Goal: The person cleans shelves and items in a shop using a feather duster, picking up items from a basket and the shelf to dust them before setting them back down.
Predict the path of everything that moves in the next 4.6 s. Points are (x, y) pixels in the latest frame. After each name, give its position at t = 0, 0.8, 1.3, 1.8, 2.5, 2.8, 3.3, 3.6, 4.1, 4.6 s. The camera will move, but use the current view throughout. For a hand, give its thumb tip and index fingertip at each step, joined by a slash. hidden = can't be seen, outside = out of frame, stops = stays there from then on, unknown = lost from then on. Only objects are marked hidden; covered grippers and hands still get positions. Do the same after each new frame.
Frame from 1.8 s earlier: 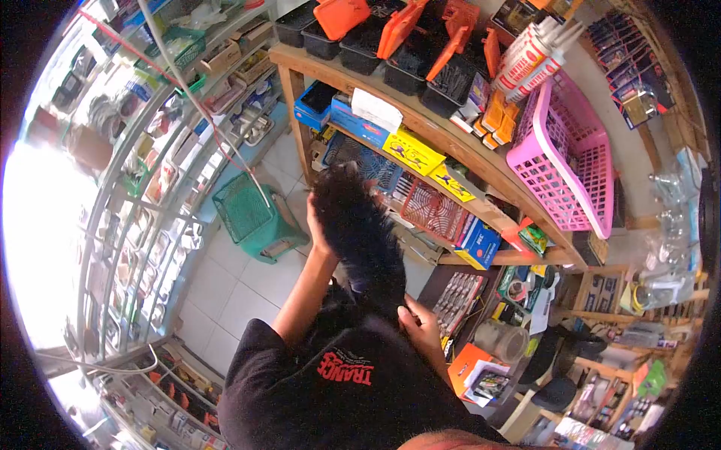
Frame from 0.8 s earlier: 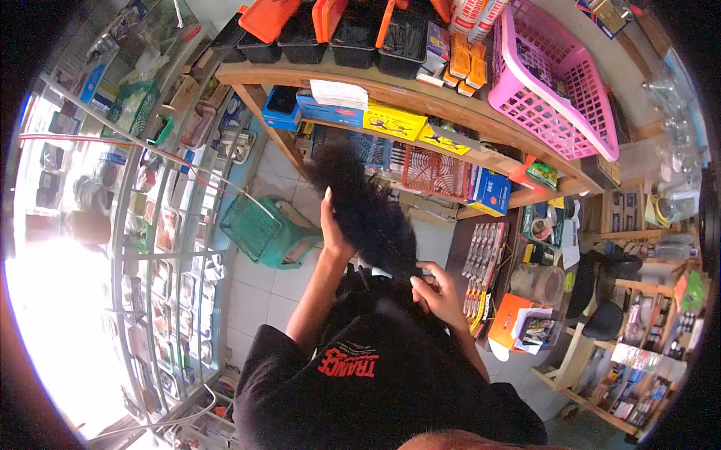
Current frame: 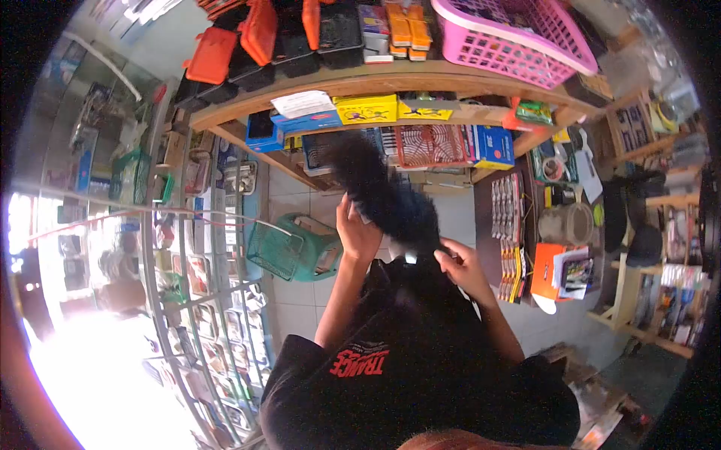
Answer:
black feather duster: (386, 200) (451, 211) (466, 226) (447, 233) (376, 320) (369, 336) (379, 320) (377, 267) (368, 200) (358, 168)
brass padlock on large blue card: (363, 211) hidden hidden hidden hidden hidden hidden hidden hidden (304, 152)
left hand: (344, 196)/(369, 177) (440, 192)/(453, 191) (446, 199)/(457, 202) (433, 230)/(450, 224) (434, 345)/(453, 343) (421, 364)/(427, 346) (421, 340)/(430, 325) (393, 283)/(410, 284) (330, 188)/(355, 174) (279, 152)/(306, 124)
right hand: (437, 257)/(437, 244) (465, 278)/(467, 265) (475, 286)/(473, 273) (468, 297)/(463, 286) (479, 368)/(483, 368) (464, 380)/(465, 381) (461, 353)/(462, 353) (461, 321)/(463, 319) (424, 249)/(422, 251) (412, 223)/(416, 229)

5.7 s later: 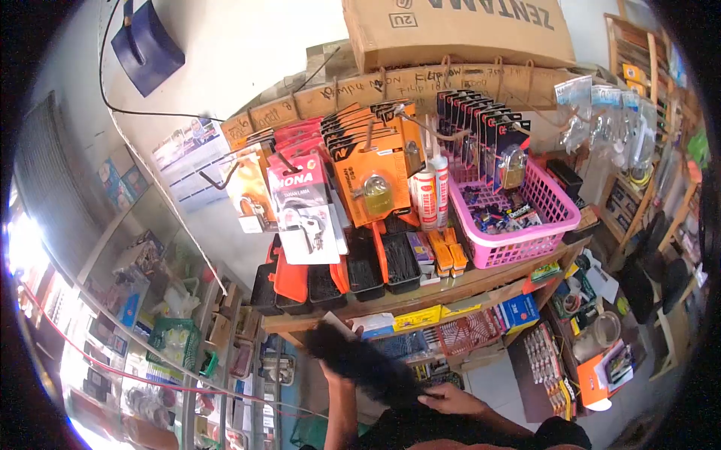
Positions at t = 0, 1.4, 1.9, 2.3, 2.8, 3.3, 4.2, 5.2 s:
black feather duster: (366, 366) (328, 370) (363, 346) (385, 353) (430, 333) (439, 332) (460, 330) (485, 356)
brass padlock on large blue card: (338, 327) hidden hidden (390, 312) hidden hidden hidden (520, 275)
left hand: (324, 335)/(334, 318) (292, 352)/(301, 335) (306, 318)/(327, 299) (354, 299)/(383, 289) (382, 283)/(422, 271) (404, 274)/(448, 263) (415, 271)/(458, 260) (478, 260)/(527, 255)
right hand: (423, 395)/(428, 398) (385, 400)/(392, 399) (412, 388)/(410, 383) (431, 402)/(434, 409) (461, 397)/(466, 414) (476, 386)/(481, 400) (499, 382)/(501, 399) (547, 358)/(551, 372)

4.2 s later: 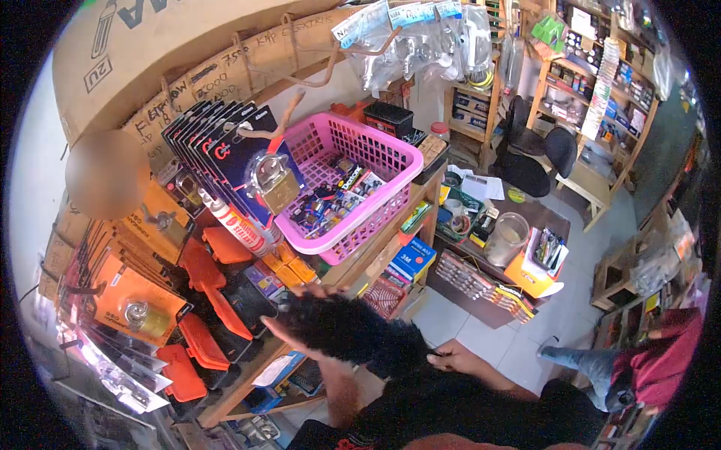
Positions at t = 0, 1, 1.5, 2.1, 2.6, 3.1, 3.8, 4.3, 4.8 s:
black feather duster: (355, 334) (395, 344) (385, 314) (361, 322) (342, 334) (320, 357) (309, 345) (386, 210) (320, 164)
brass padlock on large blue card: hidden (373, 268) hidden hidden hidden (310, 327) (305, 332) (302, 336) (301, 340)
left hand: (263, 322)/(294, 289) (314, 281)/(368, 245) (322, 277)/(365, 243) (293, 328)/(322, 298) (259, 342)/(273, 305) (263, 335)/(285, 310) (293, 330)/(293, 322) (280, 328)/(290, 323) (272, 339)/(282, 317)
right hand: (428, 359)/(442, 369) (463, 310)/(477, 316) (459, 296)/(476, 308) (432, 313)/(454, 324) (421, 326)/(431, 338) (408, 351)/(419, 358) (393, 352)/(408, 359) (438, 271)/(443, 292) (349, 174)/(348, 146)

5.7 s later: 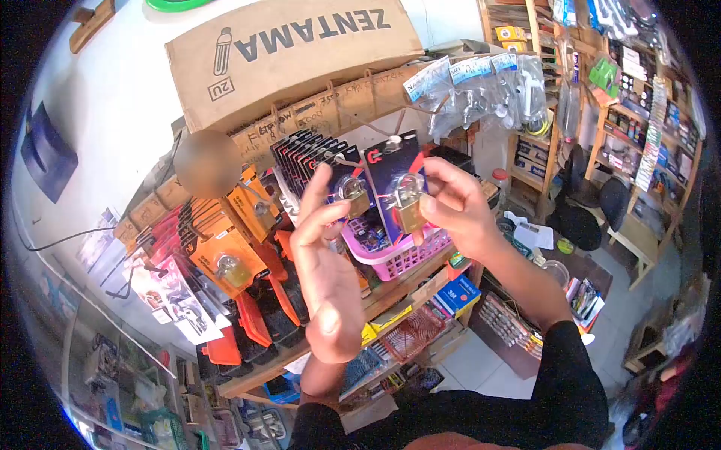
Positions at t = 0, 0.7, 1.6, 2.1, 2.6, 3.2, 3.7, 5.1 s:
black feather duster: hidden hidden hidden (395, 204) (397, 183) (383, 177) stops
brass padlock on large blue card: (400, 186) (367, 198) (348, 210) (349, 201) (350, 192) stops
left hand: (338, 323)/(340, 196) (410, 293)/(380, 231) (369, 211)/(348, 180) (409, 193)/(392, 164) (411, 269)/(392, 252) (423, 290)/(406, 272) (422, 288)/(407, 268) (420, 278)/(406, 261)
right hand: (423, 201)/(402, 172) (384, 210)/(383, 180) (348, 221)/(351, 191) (419, 221)/(430, 205) (453, 153)/(461, 154) (448, 170)/(456, 158) (390, 221)/(394, 218) (409, 199)/(401, 195)

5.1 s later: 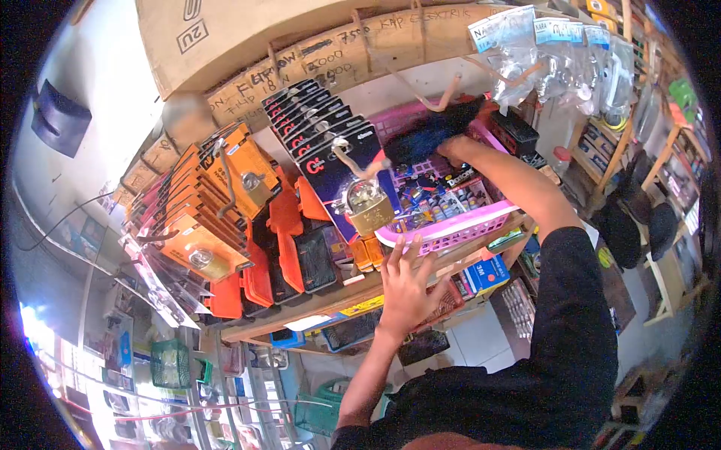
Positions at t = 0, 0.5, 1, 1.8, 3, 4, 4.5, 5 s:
black feather duster: (428, 133) (428, 133) (428, 133) (450, 119) (399, 303) (369, 401) (385, 390) (389, 387)
brass padlock on small blue card: hidden (439, 163) (419, 235) (413, 352) (357, 402) hidden hidden hidden
left hand: (443, 276)/(433, 253) (439, 279)/(431, 256) (382, 253)/(394, 230) (399, 335)/(414, 329) (347, 383)/(367, 387) (312, 383)/(339, 372) (329, 369)/(354, 360) (329, 366)/(354, 355)
right hand: (457, 162)/(449, 155) (440, 163)/(433, 153) (459, 249)/(436, 230) (491, 114)/(482, 99) (455, 367)/(458, 365) (414, 439)/(412, 444) (427, 436)/(426, 443) (425, 435)/(423, 439)

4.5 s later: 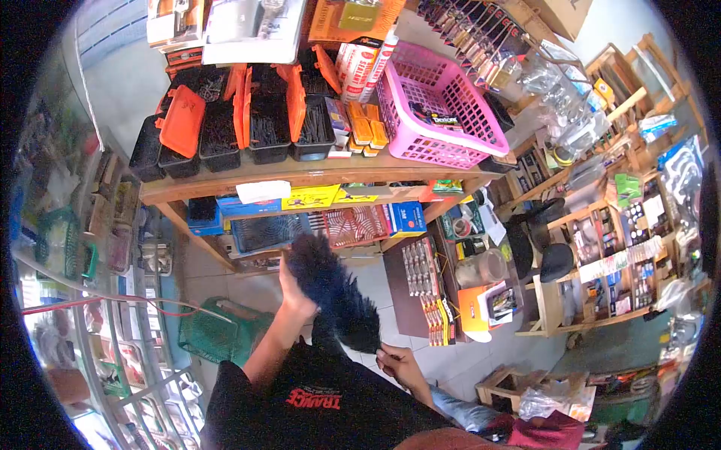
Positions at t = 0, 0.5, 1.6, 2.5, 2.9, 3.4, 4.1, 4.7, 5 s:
black feather duster: (336, 292) (336, 291) (289, 308) (272, 294) (254, 314) (240, 313) (238, 310) (269, 299) (262, 291)
brass padlock on small blue card: hidden hidden hidden (230, 292) (223, 303) (213, 318) (203, 317) (225, 297) hidden
left hand: (288, 250)/(324, 241) (284, 248)/(315, 239) (241, 270)/(261, 259) (206, 273)/(231, 263) (201, 276)/(222, 261) (190, 292)/(211, 278) (181, 295)/(201, 278) (206, 266)/(231, 250) (238, 265)/(279, 263)
right hand: (380, 351)/(378, 360) (372, 352)/(369, 357) (339, 359)/(338, 348) (323, 347)/(321, 335) (321, 354)/(315, 347) (314, 358)/(306, 346) (314, 355)/(308, 347) (331, 350)/(333, 362) (320, 350)/(325, 363)

